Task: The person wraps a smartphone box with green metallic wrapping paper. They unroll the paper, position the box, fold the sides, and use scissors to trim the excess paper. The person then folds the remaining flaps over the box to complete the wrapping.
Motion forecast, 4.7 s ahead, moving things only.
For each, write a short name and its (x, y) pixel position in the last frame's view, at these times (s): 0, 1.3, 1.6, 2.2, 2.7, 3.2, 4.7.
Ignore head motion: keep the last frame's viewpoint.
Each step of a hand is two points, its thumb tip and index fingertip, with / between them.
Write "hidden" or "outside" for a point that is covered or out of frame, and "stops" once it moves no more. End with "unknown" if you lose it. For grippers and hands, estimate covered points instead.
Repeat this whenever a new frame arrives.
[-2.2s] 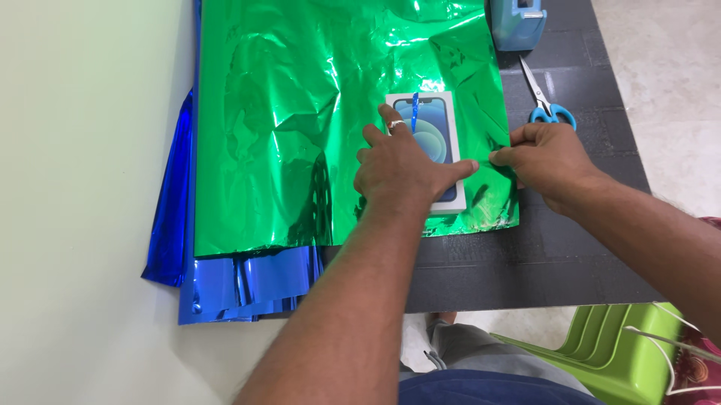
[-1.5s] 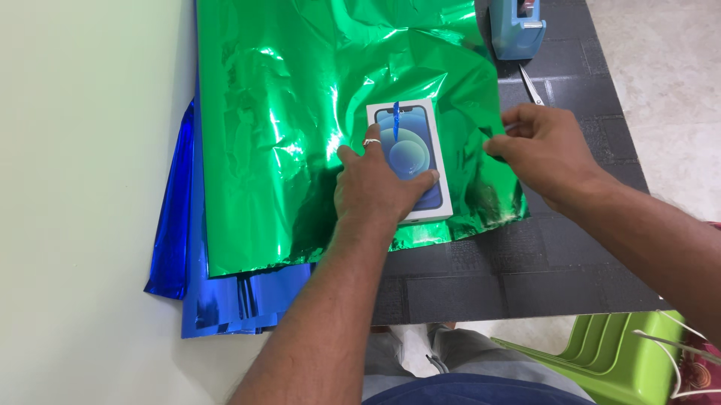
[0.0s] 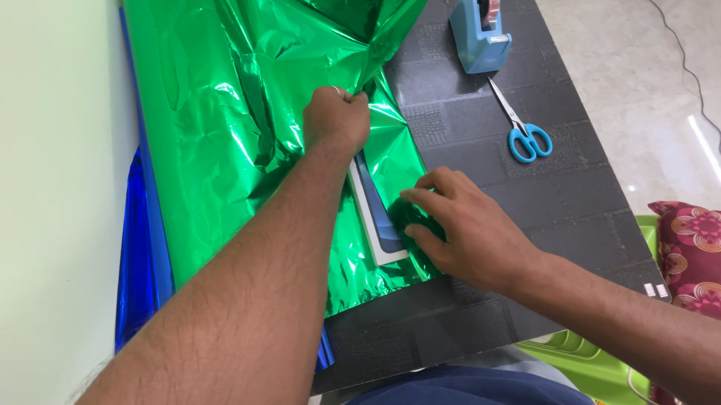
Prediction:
green metallic wrapping paper: (270, 141) (266, 120) (265, 103) (250, 92) (264, 125) (276, 125) (292, 168)
white smartphone box: (377, 208) (385, 205) (383, 211) (378, 211) (375, 203) (367, 189) (371, 166)
left hand: (363, 98)/(357, 110) (404, 74)/(363, 26) (420, 45)/(385, 10) (328, 8)/(325, 27) (373, 77)/(285, 84) (386, 160)/(340, 156) (383, 234)/(376, 177)
right hand: (413, 233)/(407, 199) (399, 270)/(407, 230) (397, 267)/(406, 239) (403, 275)/(403, 231) (404, 283)/(401, 223) (431, 225)/(421, 202) (427, 225)/(416, 178)

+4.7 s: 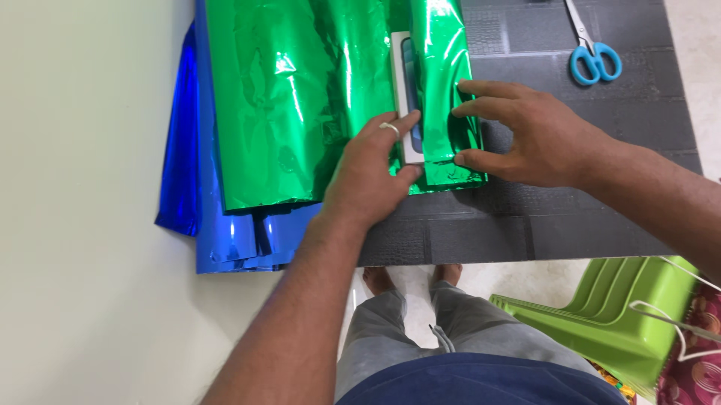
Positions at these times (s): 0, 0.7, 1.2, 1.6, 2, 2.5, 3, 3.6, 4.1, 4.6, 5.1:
green metallic wrapping paper: (332, 96) (335, 93) (337, 76) (337, 63) (346, 57) (337, 64) (330, 63) (335, 55) (359, 46) (365, 52) (357, 43)
white smartphone box: (412, 98) (413, 96) (413, 85) (412, 79) (417, 80) (407, 90) (397, 100) (401, 95) (440, 79) stops
left hand: (418, 171)/(417, 110) (421, 167)/(405, 108) (452, 124)/(396, 90) (447, 120)/(389, 91) (450, 125)/(402, 110) (437, 135)/(391, 109) (423, 144)/(364, 118) (350, 148)/(355, 109) (391, 143)/(382, 93) (392, 142)/(379, 89) (390, 148)/(377, 96)
right hand: (465, 165)/(459, 114) (467, 165)/(460, 107) (466, 161)/(459, 109) (479, 106)/(487, 71) (462, 108)/(471, 104) (452, 117)/(448, 48) (439, 126)/(425, 84) (398, 147)/(436, 76) (448, 124)/(470, 56) (446, 127)/(470, 60) (445, 133)/(473, 63)

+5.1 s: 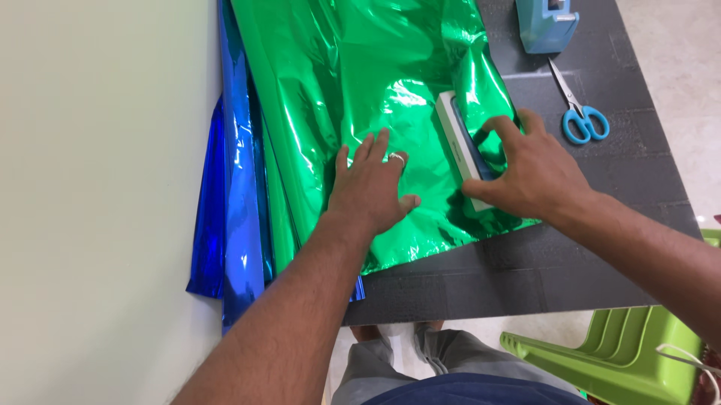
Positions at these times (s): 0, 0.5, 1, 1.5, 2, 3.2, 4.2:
green metallic wrapping paper: (383, 113) (378, 114) (392, 115) (411, 111) (418, 111) (417, 108) (419, 134)
white smartphone box: (466, 150) (467, 150) (492, 152) stops
blue-handled scissors: (575, 106) (575, 106) (575, 106) (575, 106) (597, 127) (633, 171) (485, 253)
left hand: (415, 205)/(401, 157) (418, 206)/(404, 155) (418, 208)/(404, 157) (417, 210)/(403, 158) (416, 211)/(404, 160) (419, 211)/(404, 161) (412, 208)/(396, 172)
right hand: (470, 191)/(491, 128) (468, 193)/(491, 126) (495, 151)/(548, 94) (606, 101)/(634, 93) (621, 108)/(627, 104) (655, 196)/(652, 199) (512, 258)/(488, 252)

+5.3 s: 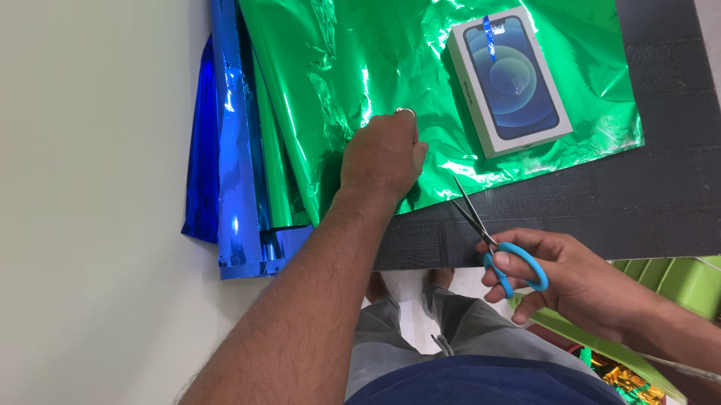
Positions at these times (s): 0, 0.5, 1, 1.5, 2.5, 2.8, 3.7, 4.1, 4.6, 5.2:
blue-handled scissors: (491, 242) (477, 234) (473, 227) (466, 231) (463, 225) (463, 226) (457, 209) (454, 203) (444, 187) (441, 179)
left hand: (421, 148)/(407, 139) (428, 226)/(421, 190) (430, 213)/(432, 196) (429, 210)/(432, 200) (428, 212)/(430, 199) (427, 213)/(429, 200) (428, 209)/(428, 200) (428, 208)/(426, 200) (424, 209)/(423, 201) (425, 206)/(419, 202)
right hand: (502, 254)/(489, 257) (483, 242)/(468, 246) (483, 236)/(467, 243) (468, 243)/(458, 254) (462, 235)/(453, 247) (463, 237)/(453, 252) (456, 220)/(444, 230) (453, 215)/(444, 227) (444, 196)/(437, 215) (439, 184)/(429, 203)

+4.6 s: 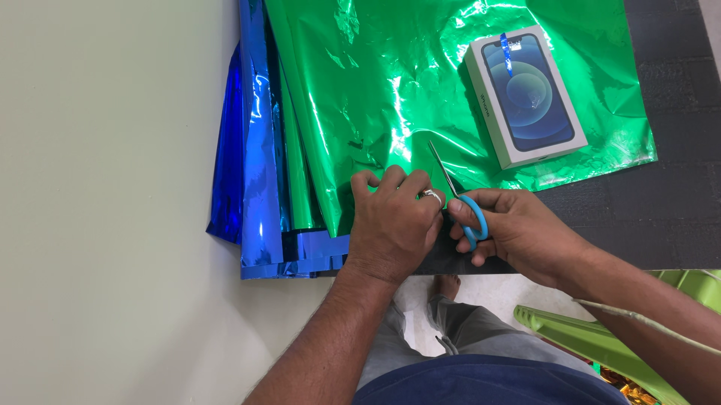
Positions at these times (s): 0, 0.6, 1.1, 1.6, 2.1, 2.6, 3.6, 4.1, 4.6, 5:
green metallic wrapping paper: (454, 101) (457, 100) (457, 95) (461, 90) (465, 95) (463, 91) (463, 87) (462, 86) (460, 82) (465, 72)
blue-handled scissors: (456, 196) (454, 187) (451, 170) (447, 155) (447, 150) (446, 155) (439, 116) (437, 116) (434, 108) (435, 88)
right hand: (456, 205)/(448, 223) (452, 193)/(441, 211) (446, 178)/(438, 195) (444, 162)/(437, 178) (443, 156)/(437, 173) (441, 164)/(437, 176) (434, 122)/(433, 141) (432, 120)/(435, 138) (426, 116)/(431, 130) (429, 95)/(434, 111)

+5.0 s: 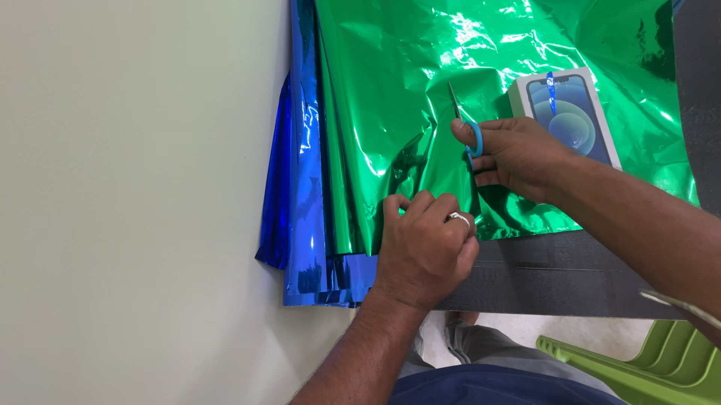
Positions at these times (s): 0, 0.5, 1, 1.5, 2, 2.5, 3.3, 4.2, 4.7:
green metallic wrapping paper: (496, 107) (494, 97) (491, 92) (492, 82) (492, 69) (489, 61) (489, 61) (483, 89) (476, 78)
blue-handled scissors: (461, 119) (461, 107) (456, 103) (456, 95) (467, 92) (550, 78) (598, 76) (647, 42) (642, 55)
left hand: (470, 238)/(466, 233) (471, 240)/(466, 236) (470, 240)/(465, 236) (472, 238)/(467, 234) (482, 238)/(465, 203) (529, 109)/(480, 113) (596, 57)/(579, 76) (655, 206)/(635, 171) (658, 225)/(618, 175)
right hand: (456, 126)/(458, 140) (458, 111)/(453, 131) (451, 107)/(451, 126) (449, 103)/(452, 117) (462, 86)/(465, 111) (565, 80)/(539, 103) (636, 81)/(585, 95) (646, 58)/(642, 41) (646, 71)/(636, 58)

